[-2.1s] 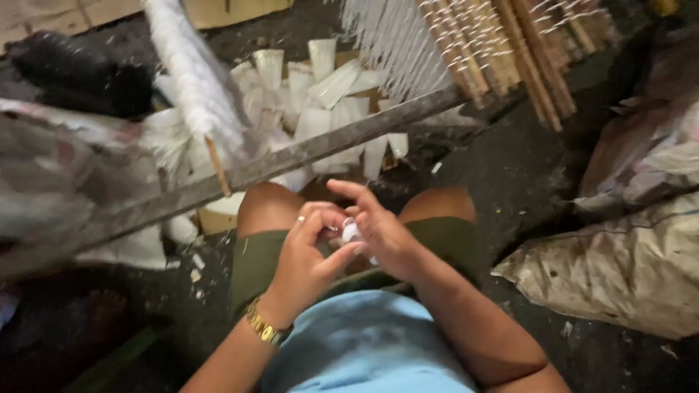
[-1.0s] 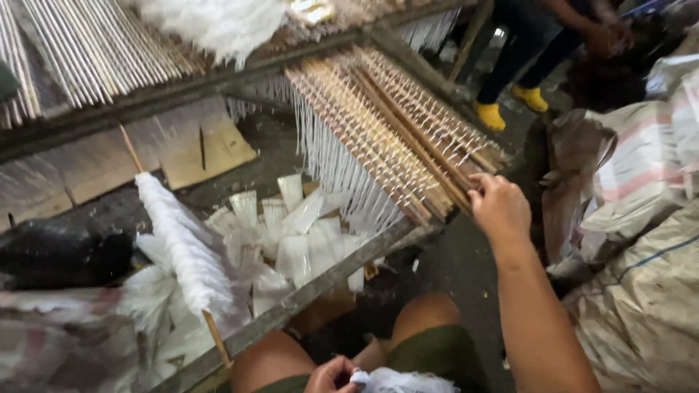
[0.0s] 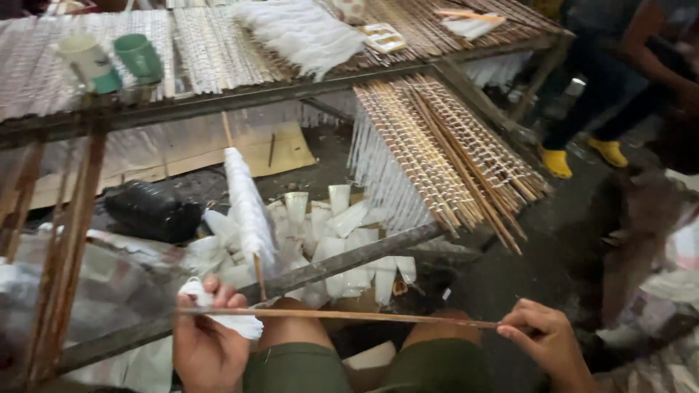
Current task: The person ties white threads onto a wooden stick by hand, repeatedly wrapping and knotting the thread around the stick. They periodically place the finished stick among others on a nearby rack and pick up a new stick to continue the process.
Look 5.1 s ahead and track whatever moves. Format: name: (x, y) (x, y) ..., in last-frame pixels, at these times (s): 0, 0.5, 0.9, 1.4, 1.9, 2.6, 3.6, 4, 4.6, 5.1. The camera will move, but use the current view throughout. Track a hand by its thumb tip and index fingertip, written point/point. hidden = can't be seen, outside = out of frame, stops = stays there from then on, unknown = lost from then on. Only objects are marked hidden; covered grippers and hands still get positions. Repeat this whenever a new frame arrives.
long wooden stick: (355, 317) (369, 315) (377, 318) (303, 332) (422, 356) (388, 357) (371, 335) (381, 331) (375, 330) (386, 327)
small bundle of white threads: (224, 313) (217, 328) (203, 333) (350, 346) (421, 346) (379, 358) (384, 343) (388, 349) (386, 344) (381, 340)
left hand: (181, 295)/(202, 297) (181, 310)/(184, 309) (198, 315)/(175, 305) (338, 348)/(350, 336) (357, 354)/(371, 346) (332, 336)/(358, 350) (397, 344)/(398, 329) (375, 350)/(392, 346) (390, 352)/(388, 344) (365, 338)/(368, 334)
right hand: (500, 326)/(503, 331) (504, 330)/(505, 326) (522, 338)/(520, 333) (436, 357)/(434, 353) (432, 372)/(420, 349) (405, 367)/(390, 355) (383, 325)/(376, 316) (410, 336)/(411, 329) (403, 338)/(395, 329) (410, 332)/(398, 320)

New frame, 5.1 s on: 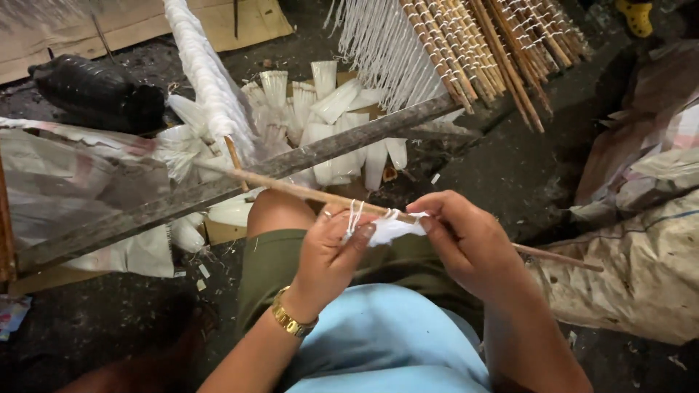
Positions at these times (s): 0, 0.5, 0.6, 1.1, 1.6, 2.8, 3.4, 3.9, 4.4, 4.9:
long wooden stick: (399, 216) (387, 217) (385, 217) (407, 213) (419, 217) (388, 205) (411, 183) (417, 198) (299, 237) (289, 218)
small bundle of white threads: (393, 229) (389, 235) (395, 235) (389, 227) (391, 236) (380, 222) (386, 216) (410, 225) (375, 257) (374, 245)
left hand: (374, 228)/(377, 223) (365, 234)/(361, 207) (392, 248)/(389, 231) (354, 230)/(362, 218) (332, 220)/(338, 218) (290, 199)/(302, 206) (245, 198)/(271, 225) (364, 238)/(373, 232) (310, 245)/(313, 213) (371, 260)/(352, 247)
right hand: (428, 221)/(413, 208) (401, 226)/(407, 225) (413, 213)/(407, 223) (407, 217)/(421, 213) (414, 216)/(420, 216) (399, 210)/(404, 206) (422, 186)/(432, 179) (435, 208)/(441, 189) (414, 235)/(403, 225) (389, 235)/(400, 227)

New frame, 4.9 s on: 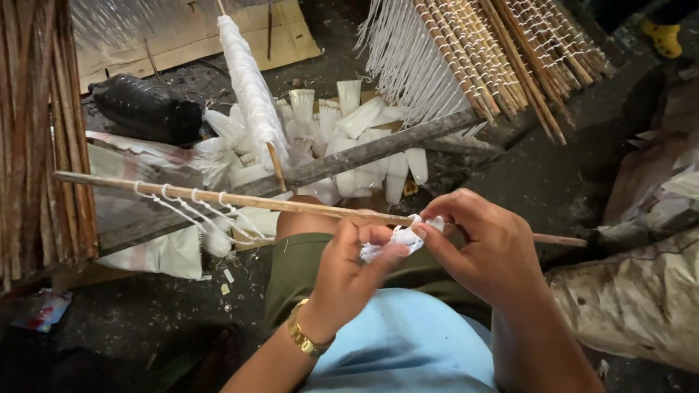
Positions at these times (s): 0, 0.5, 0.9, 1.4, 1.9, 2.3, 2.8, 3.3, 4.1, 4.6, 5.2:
long wooden stick: (325, 211) (320, 214) (316, 217) (316, 197) (318, 202) (292, 208) (301, 228) (264, 245) (282, 232) (286, 218) (291, 210)
small bundle of white threads: (402, 238) (409, 237) (400, 242) (407, 236) (392, 246) (398, 235) (401, 240) (333, 236) (394, 230) (382, 246) (384, 237)
left hand: (400, 251)/(381, 241) (393, 241)/(402, 232) (387, 234)/(398, 236) (343, 221)/(363, 217) (355, 225)/(365, 225) (400, 247)/(392, 240) (361, 235)/(371, 216) (285, 240)/(306, 230) (345, 227)/(373, 236) (385, 248)/(391, 241) (313, 227)/(318, 218)
right hand: (417, 227)/(427, 222) (411, 229)/(426, 222) (404, 234)/(420, 225) (424, 219)/(429, 219) (412, 227)/(429, 222) (414, 226)/(416, 225) (402, 247)/(418, 227) unknown

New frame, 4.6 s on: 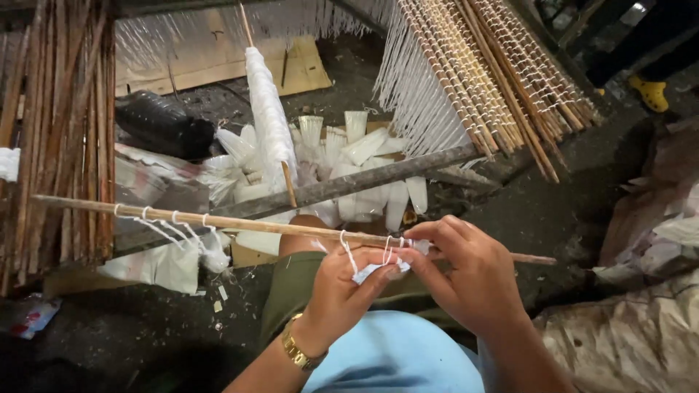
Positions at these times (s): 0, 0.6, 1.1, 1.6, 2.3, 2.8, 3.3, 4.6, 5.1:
long wooden stick: (300, 230) (307, 223) (305, 214) (361, 206) (315, 228) (243, 239) (230, 233) (202, 247) (215, 208)
small bundle of white threads: (388, 263) (392, 253) (376, 260) (390, 247) (419, 251) (411, 270) (404, 273) (398, 278) (392, 267)
left hand: (391, 265)/(396, 259) (324, 241)/(329, 233) (269, 222)/(289, 216) (251, 210)/(267, 230) (391, 248)/(405, 229) (398, 267)/(408, 258) (390, 269)/(399, 263) (365, 258)/(380, 260) (333, 251)/(345, 249)
right hand: (408, 248)/(412, 239) (425, 247)/(405, 229) (409, 246)/(390, 227) (433, 222)/(423, 210) (424, 255)/(414, 241) (432, 255)/(425, 244) (419, 257)/(433, 256) (427, 263)/(433, 262) (421, 253)/(426, 252)

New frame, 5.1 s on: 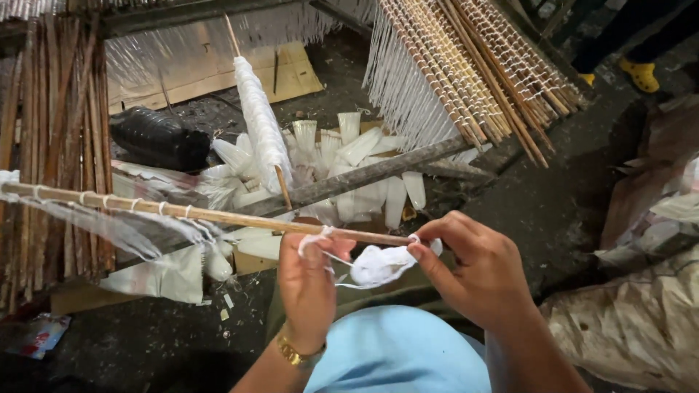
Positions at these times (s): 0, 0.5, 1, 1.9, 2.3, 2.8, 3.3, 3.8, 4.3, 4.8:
long wooden stick: (213, 216) (209, 219) (214, 220) (218, 217) (214, 221) (213, 214) (260, 207) (364, 139) (342, 181) (350, 169)
small bundle of white threads: (388, 262) (399, 259) (388, 261) (393, 261) (392, 259) (381, 264) (414, 250) (508, 227) (498, 247) (495, 237)
left hand: (330, 251)/(342, 248) (381, 258)/(394, 251) (347, 250)/(365, 242) (307, 246)/(317, 234) (302, 242)/(321, 228) (236, 234)/(264, 233) (238, 227)/(256, 244) (244, 251)/(256, 258) (196, 206)/(190, 169) (251, 210)/(236, 191)
right hand: (415, 246)/(419, 245) (413, 249)/(411, 242) (409, 245)/(416, 242) (431, 244)/(430, 241) (432, 245)/(425, 242) (416, 244)/(417, 241) (455, 225)/(457, 216) (561, 181)/(563, 180) (540, 215)/(540, 206) (546, 209)/(548, 199)

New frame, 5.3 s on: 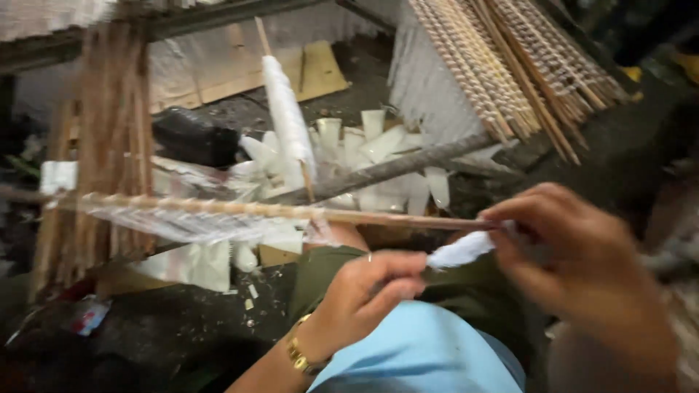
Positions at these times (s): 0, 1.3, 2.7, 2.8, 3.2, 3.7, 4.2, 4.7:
long wooden stick: (273, 211) (242, 208) (238, 205) (237, 202) (240, 198) (231, 213) (219, 206) (202, 188)
small bundle of white threads: (464, 249) (420, 258) (416, 256) (419, 260) (427, 258) (421, 254) (417, 260) (414, 250)
left hand: (404, 281)/(418, 276) (400, 252)/(422, 249) (413, 253)/(412, 254) (382, 247)/(397, 249) (406, 255)/(420, 251) (336, 241)/(350, 240) (341, 245)/(356, 239) (278, 222)/(289, 228)
right hand: (493, 239)/(484, 220) (428, 249)/(441, 236) (448, 240)/(436, 233) (453, 234)/(441, 231) (446, 240)/(436, 231) (440, 244)/(440, 235) (434, 244)/(432, 234) (443, 229)/(439, 222)

